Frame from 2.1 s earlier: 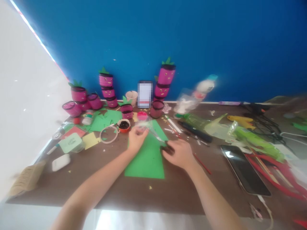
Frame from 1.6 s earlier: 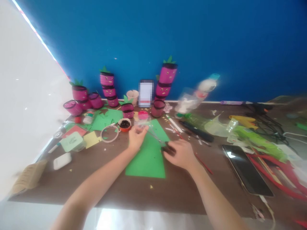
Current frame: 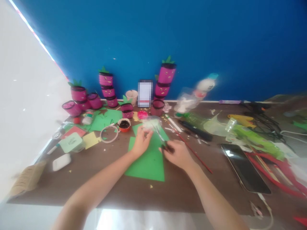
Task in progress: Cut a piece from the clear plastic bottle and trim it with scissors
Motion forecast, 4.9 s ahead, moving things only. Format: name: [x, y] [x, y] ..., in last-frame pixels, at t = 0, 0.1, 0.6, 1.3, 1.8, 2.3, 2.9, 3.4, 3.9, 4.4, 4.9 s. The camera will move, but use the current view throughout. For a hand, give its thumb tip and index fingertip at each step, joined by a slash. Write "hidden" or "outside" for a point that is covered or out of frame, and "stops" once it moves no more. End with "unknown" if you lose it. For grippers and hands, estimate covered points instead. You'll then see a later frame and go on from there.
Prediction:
right hand: [161, 148]/[172, 153] [159, 148]/[171, 153] [155, 148]/[165, 152] [155, 146]/[162, 151] [156, 146]/[164, 151] [164, 143]/[170, 151] [160, 142]/[163, 150] [160, 143]/[162, 150] [161, 142]/[162, 149] [160, 143]/[162, 151] [159, 143]/[165, 151]

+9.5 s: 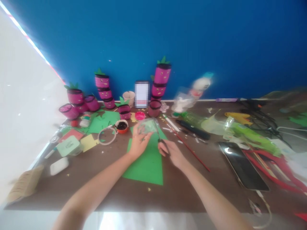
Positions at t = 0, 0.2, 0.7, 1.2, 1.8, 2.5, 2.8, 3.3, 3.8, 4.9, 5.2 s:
right hand: [160, 142]/[162, 151] [161, 142]/[162, 150] [158, 142]/[166, 150] [158, 142]/[164, 150] [158, 141]/[160, 150] [157, 143]/[163, 151] [156, 144]/[160, 152] [155, 144]/[161, 151] [154, 145]/[162, 152] [156, 142]/[160, 151] [155, 145]/[163, 153]

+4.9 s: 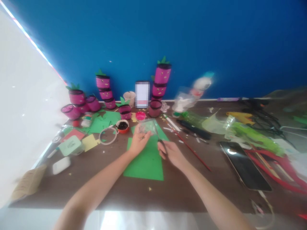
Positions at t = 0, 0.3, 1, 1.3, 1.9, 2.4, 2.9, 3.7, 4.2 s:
right hand: [157, 142]/[161, 151] [155, 144]/[164, 152] [161, 141]/[163, 151] [161, 140]/[161, 150] [157, 142]/[160, 152] [165, 140]/[163, 149] [157, 141]/[160, 152] stops

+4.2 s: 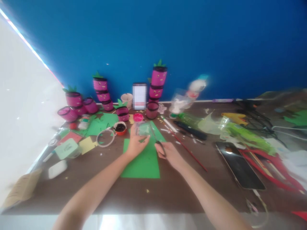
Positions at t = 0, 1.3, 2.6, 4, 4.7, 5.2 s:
black-handled scissors: [157, 141] [157, 143] [158, 142] [171, 140] [192, 133] [165, 129]
left hand: [148, 136]/[149, 138] [149, 136]/[148, 139] [150, 137]/[148, 138] [150, 139]/[150, 140] [145, 131]/[146, 133] [145, 130]/[147, 134]
right hand: [154, 144]/[162, 153] [153, 149]/[163, 154] [154, 145]/[163, 154] [172, 141]/[173, 145] [194, 133]/[191, 137] [153, 134]/[158, 133]

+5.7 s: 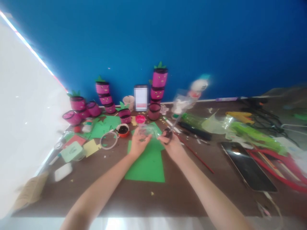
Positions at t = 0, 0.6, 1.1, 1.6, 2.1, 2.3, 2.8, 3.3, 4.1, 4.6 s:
black-handled scissors: [169, 132] [172, 133] [171, 145] [169, 144] [169, 146] [168, 146] [170, 134] [158, 142] stops
left hand: [151, 135]/[150, 140] [147, 132]/[148, 138] [149, 134]/[148, 142] [149, 134]/[147, 141] [149, 134]/[148, 141] [150, 135]/[148, 143] [146, 131]/[147, 134] [146, 132]/[146, 134] [151, 136]/[151, 138] [151, 137]/[150, 139]
right hand: [158, 137]/[163, 135] [168, 135]/[170, 142] [172, 145]/[178, 152] [168, 148]/[181, 152] [169, 149]/[182, 154] [168, 150]/[180, 155] [168, 137]/[169, 146] [155, 146]/[160, 155] stops

